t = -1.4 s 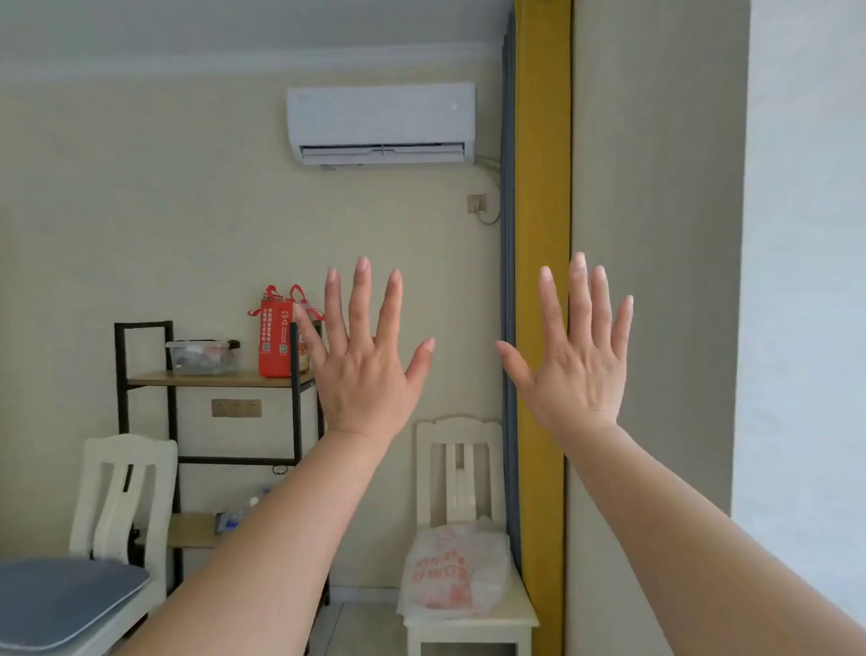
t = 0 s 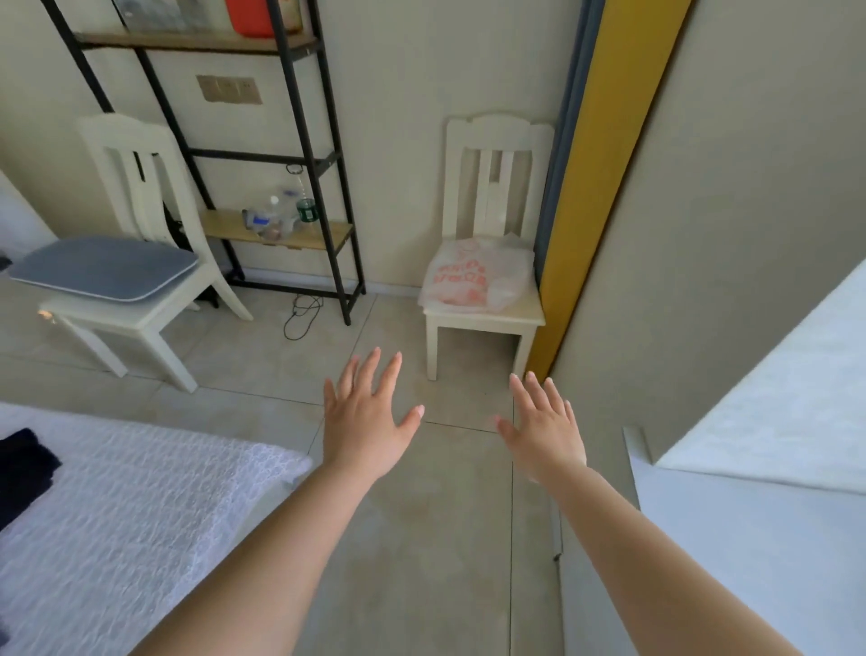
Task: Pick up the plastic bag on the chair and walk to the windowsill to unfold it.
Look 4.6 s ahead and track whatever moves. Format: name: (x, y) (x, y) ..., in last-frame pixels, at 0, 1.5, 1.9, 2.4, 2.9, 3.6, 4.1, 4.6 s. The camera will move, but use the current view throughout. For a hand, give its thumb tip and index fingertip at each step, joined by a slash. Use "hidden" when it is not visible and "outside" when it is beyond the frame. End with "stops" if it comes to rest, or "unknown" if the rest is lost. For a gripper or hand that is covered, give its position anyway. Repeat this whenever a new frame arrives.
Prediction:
white plastic bag with red print: (476, 276) (476, 276) (476, 276) (476, 276) (476, 276) (483, 241) (479, 189) (481, 211)
left hand: (419, 399)/(394, 345) (471, 206)/(463, 194) (465, 197)/(459, 191) (470, 221)/(466, 219) (473, 243)/(472, 240) (469, 210)/(474, 216) (463, 174)/(462, 174) (479, 174)/(481, 178)
right hand: (495, 412)/(515, 367) (496, 216)/(502, 212) (498, 205)/(505, 206) (489, 227)/(491, 228) (487, 243)/(485, 242) (492, 210)/(495, 214) (491, 170)/(493, 172) (477, 178)/(477, 190)

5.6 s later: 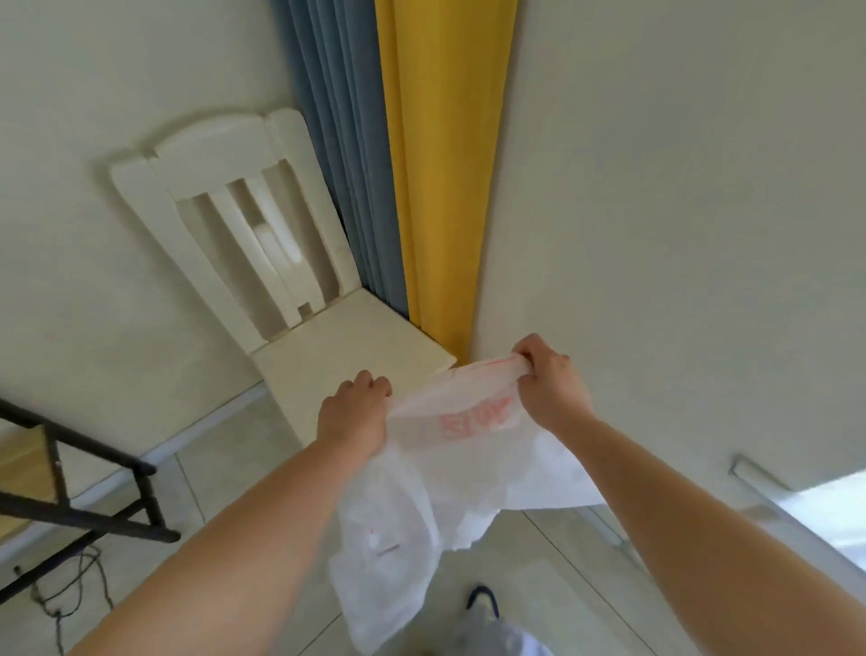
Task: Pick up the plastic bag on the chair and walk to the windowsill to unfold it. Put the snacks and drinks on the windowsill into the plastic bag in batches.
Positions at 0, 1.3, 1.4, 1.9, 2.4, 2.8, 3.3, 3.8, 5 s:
white plastic bag with red print: (447, 473) outside outside outside outside outside outside outside outside
left hand: (369, 419)/(386, 384) outside outside outside outside outside outside outside outside
right hand: (533, 376)/(512, 357) outside outside outside outside outside outside outside outside

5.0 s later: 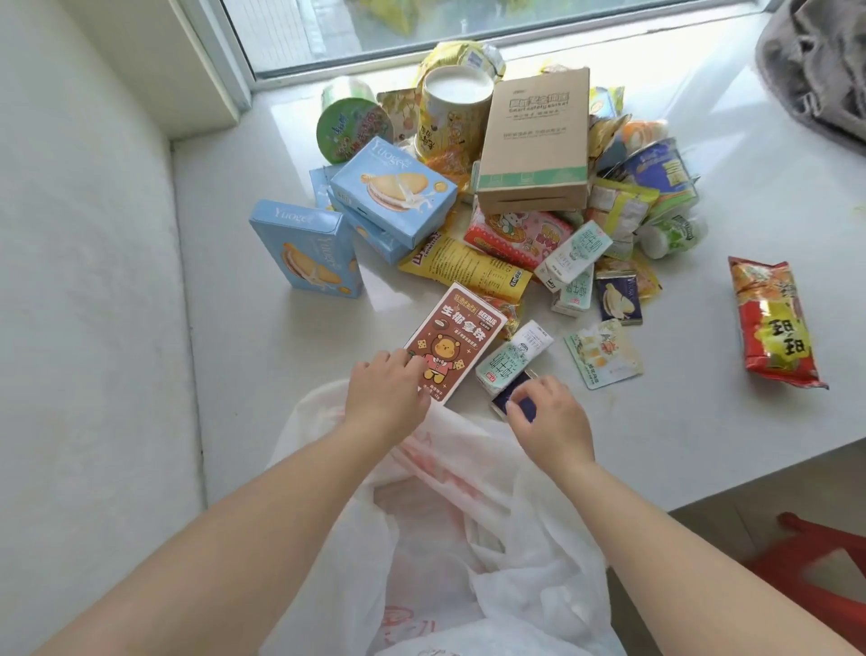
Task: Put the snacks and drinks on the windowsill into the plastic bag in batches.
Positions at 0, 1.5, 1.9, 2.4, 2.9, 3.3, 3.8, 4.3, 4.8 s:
brown box with cartoon bear: (453, 342) (414, 330) (414, 435) (378, 500) (394, 505) stops
white and green milk carton: (514, 357) (510, 392) (486, 469) (514, 428) (488, 464) (502, 469) stops
small orange and red snack packet: (505, 317) (505, 317) (505, 317) (505, 317) (505, 317) (505, 317) (505, 317) (488, 323) (495, 348)
navy blue sachet: (514, 398) (514, 398) (514, 398) (514, 398) (514, 398) (514, 398) (514, 398) (519, 384) (540, 384)
left hand: (429, 374)/(423, 357) (456, 351)/(365, 288) (443, 471)/(368, 377) (393, 537)/(401, 445) (397, 542)/(420, 455) (465, 420)/(479, 386) (471, 326)/(456, 307) (490, 314)/(447, 291) (498, 343)/(468, 333)
right hand: (509, 400)/(513, 400) (502, 395)/(509, 381) (475, 481)/(493, 457) (510, 439)/(533, 422) (499, 473)/(507, 440) (530, 382)/(527, 372) (523, 368)/(531, 344) (519, 381)/(537, 348) (540, 378)/(549, 374)

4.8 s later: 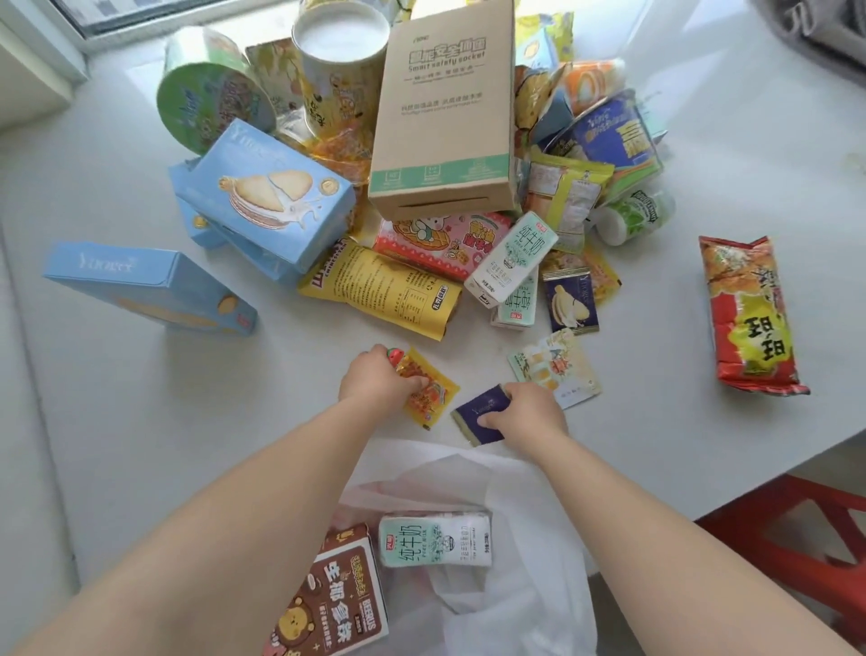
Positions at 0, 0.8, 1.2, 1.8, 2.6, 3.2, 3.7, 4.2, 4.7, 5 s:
small orange and red snack packet: (422, 387) (557, 383) (567, 379) (544, 364) (305, 588) (321, 616) (327, 640) outside hidden hidden
navy blue sachet: (483, 415) (586, 300) (567, 298) (595, 310) (451, 499) (426, 555) (428, 572) (430, 592) stops
pale green and cream sachet: (555, 369) (570, 360) (571, 349) (533, 336) (281, 545) (304, 582) (324, 598) (344, 615) hidden hidden
navy sachet with biscuit picture: (571, 303) (571, 303) (565, 313) (592, 328) (446, 552) (420, 611) hidden hidden hidden hidden
small yellow snack packet: (595, 275) (595, 275) (569, 260) (619, 272) (437, 465) (399, 526) (400, 525) (420, 532) (420, 532) hidden
left hand: (427, 376)/(394, 363) (574, 377)/(531, 360) (584, 373)/(548, 359) (546, 351)/(517, 350) (311, 546)/(260, 524) (331, 597)/(264, 533) (333, 579)/(264, 520) (359, 497)/(326, 439) (477, 365)/(438, 306) (525, 267)/(476, 210)
right hand: (479, 416)/(491, 407) (583, 294)/(594, 286) (565, 294)/(586, 257) (588, 305)/(605, 301) (444, 522)/(446, 500) (416, 586)/(414, 536) (395, 562)/(406, 486) (456, 490)/(457, 436) (561, 354)/(554, 310) (596, 253)/(581, 211)

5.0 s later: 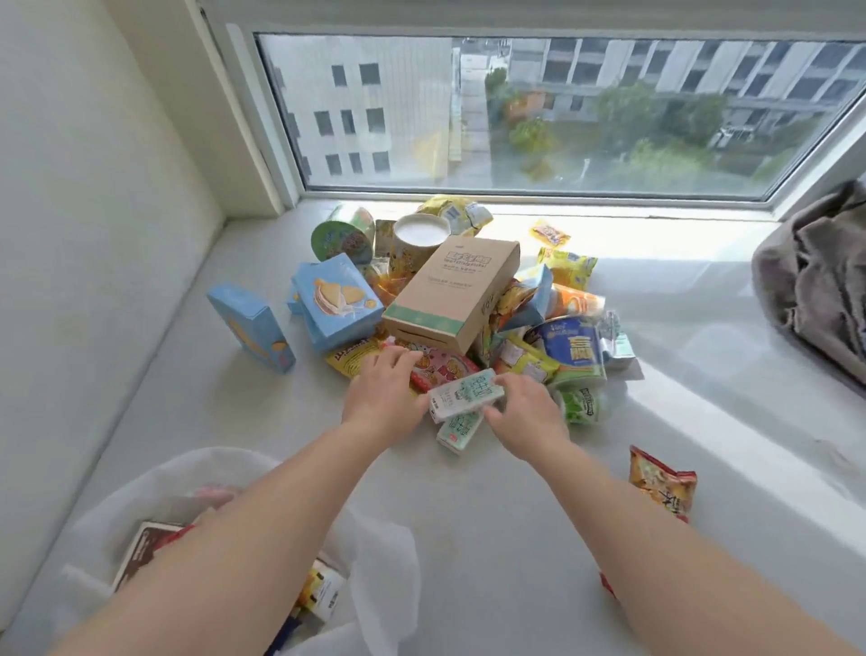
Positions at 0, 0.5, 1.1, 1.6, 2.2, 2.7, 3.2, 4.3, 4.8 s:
cardboard box with green stripe: (453, 292) (453, 292) (460, 292) (460, 298) (381, 300) (388, 310) (386, 312) (199, 454) (275, 588)
orange cracker snack bag: (511, 300) (511, 300) (511, 300) (517, 305) (500, 288) (468, 311) (492, 310) (351, 488) (398, 465)
yellow-green cartoon snack packet: hidden hidden hidden hidden (486, 343) (487, 356) (487, 370) (348, 547) (390, 510)
left hand: (429, 384)/(418, 342) (436, 317)/(423, 297) (445, 299)/(414, 275) (449, 310)/(420, 307) (377, 318)/(365, 319) (387, 324)/(373, 333) (383, 327)/(364, 332) (181, 533)/(136, 509) (186, 608)/(204, 550)
right hand: (487, 399)/(496, 372) (495, 337)/(507, 326) (503, 319)/(515, 321) (506, 316)/(507, 327) (494, 311)/(495, 320) (479, 337)/(481, 344) (496, 346)/(499, 352) (337, 536)/(348, 541) (377, 510)/(389, 524)

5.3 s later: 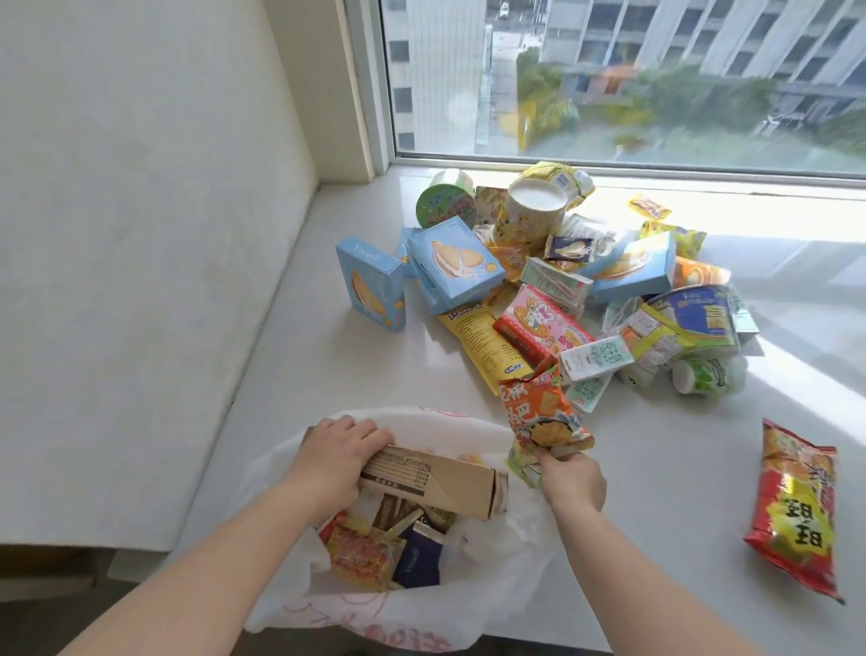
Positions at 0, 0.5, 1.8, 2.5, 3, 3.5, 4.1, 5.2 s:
cardboard box with green stripe: (419, 480) (376, 458) (396, 432) stops
orange cracker snack bag: (544, 413) (554, 427) (429, 484) (429, 484) hidden hidden hidden hidden
yellow-green cartoon snack packet: (525, 464) (539, 478) (470, 479) (470, 479) (470, 479) hidden hidden hidden
light blue biscuit box: (371, 283) (371, 283) (371, 283) (371, 283) (371, 283) (371, 283) (349, 304) (351, 323)
light blue biscuit box: (455, 261) (455, 261) (455, 261) (455, 261) (455, 261) (435, 264) (405, 293) (400, 296)
clear orange snack packet: (509, 260) (509, 260) (509, 260) (509, 260) (509, 260) (519, 264) (505, 285) (499, 295)
left hand: (363, 463)/(396, 434) (346, 450)/(366, 420) (423, 421)/(420, 388) (529, 316)/(531, 281) (515, 261)/(518, 250) (508, 289)/(510, 249) (487, 291)/(495, 275) (496, 290)/(484, 290)
right hand: (544, 451)/(546, 465) (558, 468)/(559, 479) (498, 453)/(495, 438) (588, 328)/(593, 314) (581, 260)/(578, 246) (580, 258)/(559, 232) (571, 257)/(559, 245) (579, 251)/(588, 248)

